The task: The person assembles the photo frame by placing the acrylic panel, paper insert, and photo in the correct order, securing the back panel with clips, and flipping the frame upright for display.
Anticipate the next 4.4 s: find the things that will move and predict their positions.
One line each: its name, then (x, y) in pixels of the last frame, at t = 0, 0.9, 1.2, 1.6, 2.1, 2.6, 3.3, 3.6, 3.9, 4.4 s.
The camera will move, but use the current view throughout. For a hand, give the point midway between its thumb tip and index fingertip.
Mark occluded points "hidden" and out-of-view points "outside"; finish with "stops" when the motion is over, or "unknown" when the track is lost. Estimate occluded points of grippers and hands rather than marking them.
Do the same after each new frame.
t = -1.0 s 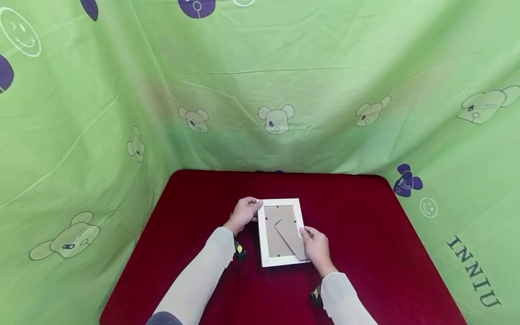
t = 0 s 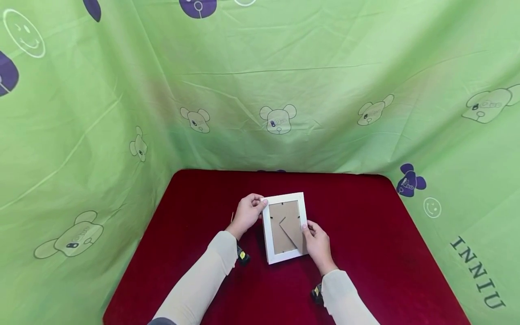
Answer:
white photo frame: (286, 227) (282, 221) (281, 218) (280, 214) (281, 211) (281, 210) (284, 207) (284, 207) (285, 206) (289, 205)
left hand: (271, 201) (270, 200) (269, 199) (268, 198) (270, 199) (273, 199) (282, 201) (283, 201) (286, 200) (281, 197)
right hand: (311, 224) (309, 224) (302, 224) (292, 225) (284, 227) (282, 227) (290, 229) (293, 229) (298, 226) (304, 224)

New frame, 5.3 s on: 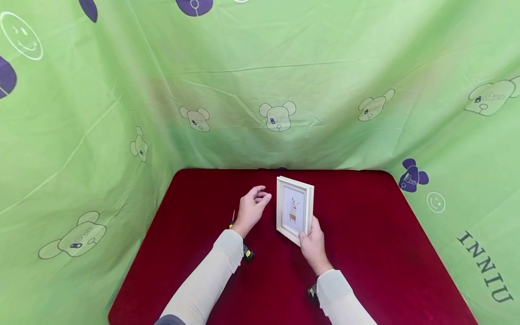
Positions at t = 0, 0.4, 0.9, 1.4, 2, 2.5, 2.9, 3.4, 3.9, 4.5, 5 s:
white photo frame: (294, 210) (290, 213) (287, 214) (282, 215) (283, 218) (282, 219) (283, 220) (283, 219) (281, 219) (283, 216) (283, 208)
right hand: (310, 224) (309, 227) (307, 228) (303, 228) (305, 230) (304, 228) (310, 218) (310, 207) (307, 205) (310, 200) (309, 192)

